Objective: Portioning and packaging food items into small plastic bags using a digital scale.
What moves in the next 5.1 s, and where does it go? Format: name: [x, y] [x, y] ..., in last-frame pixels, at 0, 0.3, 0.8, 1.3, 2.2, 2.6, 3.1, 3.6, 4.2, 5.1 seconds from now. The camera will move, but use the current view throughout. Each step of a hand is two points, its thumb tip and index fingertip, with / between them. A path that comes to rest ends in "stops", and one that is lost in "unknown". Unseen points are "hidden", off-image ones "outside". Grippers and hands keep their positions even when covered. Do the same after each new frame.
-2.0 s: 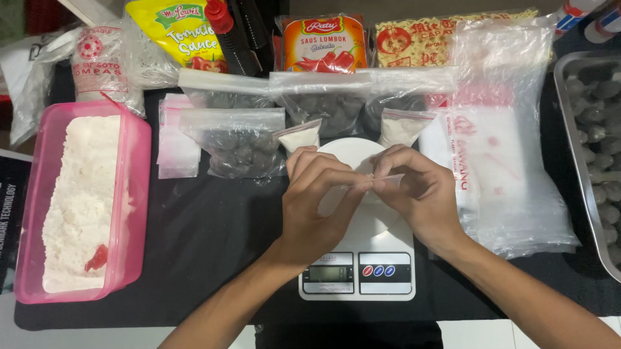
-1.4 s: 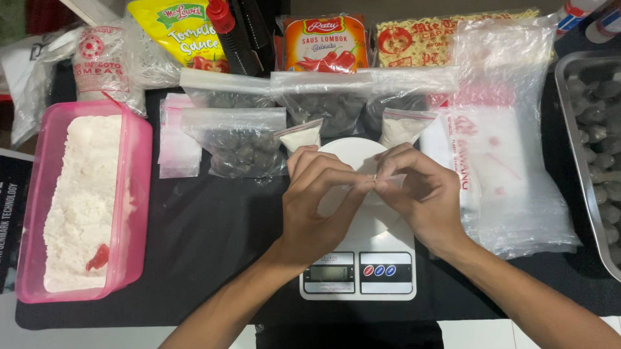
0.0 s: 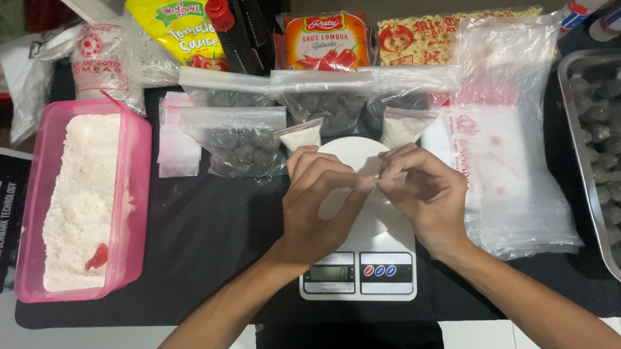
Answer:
small zip bag of white powder: [371, 189] [372, 189] [372, 189] [374, 189] [375, 189] [376, 189] [372, 186] [366, 145] [347, 118] [354, 122]
left hand: [370, 184]/[370, 180] [371, 185]/[371, 181] [367, 180]/[369, 176] [368, 182]/[370, 178] [364, 179]/[366, 175] [365, 180]/[367, 175] [360, 177]/[363, 175] [313, 155]/[320, 149] [294, 148]/[310, 143] [336, 164]/[345, 149]
right hand: [377, 180]/[387, 180] [378, 180]/[386, 181] [379, 176]/[389, 178] [381, 177]/[392, 177] [386, 174]/[396, 175] [386, 174]/[396, 175] [382, 172]/[383, 169] [379, 139]/[372, 120] [364, 101]/[354, 103] [357, 115]/[357, 109]

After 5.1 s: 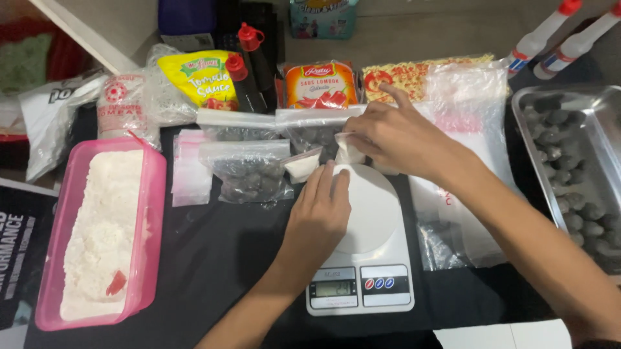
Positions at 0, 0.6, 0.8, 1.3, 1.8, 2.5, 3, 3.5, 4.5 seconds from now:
long empty clear plastic bag: [475, 141] [475, 141] [475, 141] [475, 141] [475, 141] [519, 190] outside [395, 249] [377, 236]
left hand: [338, 185]/[345, 172] [351, 192]/[345, 171] [350, 192]/[345, 169] [350, 189]/[345, 169] [363, 191]/[364, 180] [361, 193]/[368, 184] [354, 192]/[362, 179] [385, 242]/[360, 228] [372, 216]/[359, 224]
right hand: [352, 144]/[352, 138] [346, 145]/[349, 144] [355, 141]/[355, 138] [378, 136]/[383, 118] [478, 230]/[482, 203] [522, 241]/[513, 224] outside [362, 221]/[364, 223] [376, 199]/[368, 207]

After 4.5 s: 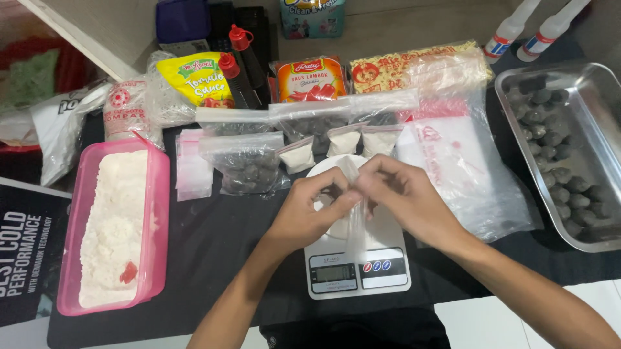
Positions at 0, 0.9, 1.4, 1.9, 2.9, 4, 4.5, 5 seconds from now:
long empty clear plastic bag: [355, 206] [364, 211] [371, 172] [374, 75] [346, 59] [312, 69] [335, 57] [324, 43]
left hand: [358, 195]/[347, 204] [351, 192]/[348, 192] [304, 188]/[327, 160] [312, 75]/[307, 70] [326, 39]/[324, 57] [272, 34]/[279, 21] [303, 51]/[294, 3] [297, 51]/[297, 23]
right hand: [361, 179]/[356, 188] [368, 203]/[364, 181] [439, 141]/[447, 136] [431, 22]/[455, 12] [376, 15]/[375, 34] [363, 46]/[364, 59] [342, 71]/outside [389, 62]/[330, 69]

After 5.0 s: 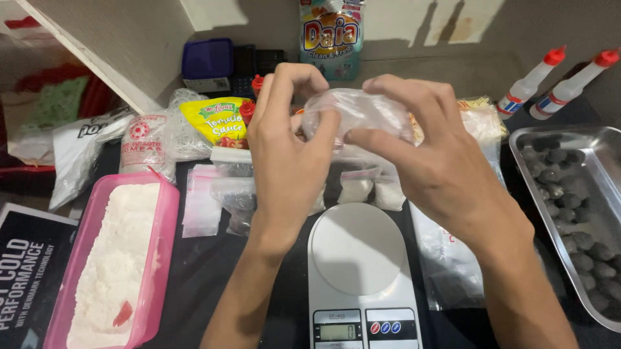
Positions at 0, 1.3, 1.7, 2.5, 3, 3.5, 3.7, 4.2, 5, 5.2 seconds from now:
long empty clear plastic bag: [354, 118] [389, 126] [368, 98] [362, 106] [374, 119] [391, 134] [393, 136] [393, 129] [354, 120] [355, 125]
left hand: [324, 116]/[326, 92] [341, 165]/[376, 122] [341, 116]/[344, 102] [327, 100]/[312, 100] [332, 102]/[341, 96] [376, 140]/[374, 144] [350, 127]/[344, 125] [355, 139]/[360, 129] [325, 124]/[323, 87] [321, 119]/[330, 102]
right hand: [413, 129]/[354, 133] [432, 110]/[413, 109] [403, 123]/[414, 105] [377, 109]/[392, 102] [400, 96]/[404, 96] [431, 75]/[433, 112] [421, 88]/[415, 108] [424, 80]/[420, 112] [407, 121]/[399, 112] [437, 162]/[359, 139]

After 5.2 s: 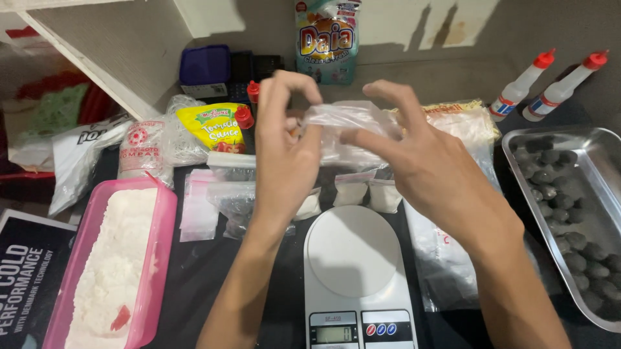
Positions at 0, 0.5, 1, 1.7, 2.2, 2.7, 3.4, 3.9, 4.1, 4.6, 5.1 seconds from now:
long empty clear plastic bag: [347, 128] [380, 133] [349, 111] [368, 105] [340, 116] [365, 117] [372, 135] [372, 126] [354, 129] [356, 116] [353, 111]
left hand: [314, 122]/[321, 105] [347, 147]/[369, 121] [322, 126]/[339, 98] [315, 133]/[312, 119] [315, 108]/[303, 95] [329, 116]/[334, 111] [336, 122]/[347, 116] [343, 118]/[357, 110] [313, 102]/[321, 79] [316, 127]/[305, 63] [326, 138]/[362, 124]
right hand: [428, 162]/[352, 141] [406, 133]/[426, 162] [392, 133]/[390, 125] [411, 109]/[428, 90] [371, 123]/[376, 117] [402, 86]/[396, 98] [394, 88]/[386, 119] [412, 73]/[412, 102] [388, 103]/[374, 94] [416, 117]/[397, 87] [389, 127]/[388, 120]

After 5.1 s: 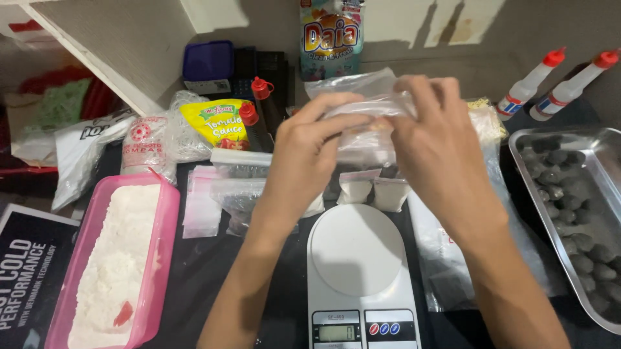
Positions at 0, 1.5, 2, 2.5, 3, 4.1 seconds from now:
long empty clear plastic bag: [361, 107] [356, 96] [372, 97] [376, 115] [374, 134] [378, 127]
left hand: [333, 134]/[371, 120] [308, 114]/[320, 109] [333, 109]/[324, 94] [343, 117]/[342, 106] [343, 104]/[341, 119] [333, 131]/[335, 128]
right hand: [397, 124]/[395, 117] [399, 94]/[406, 91] [400, 100]/[422, 75] [402, 107]/[418, 108] [383, 107]/[408, 134] [416, 73]/[415, 109]

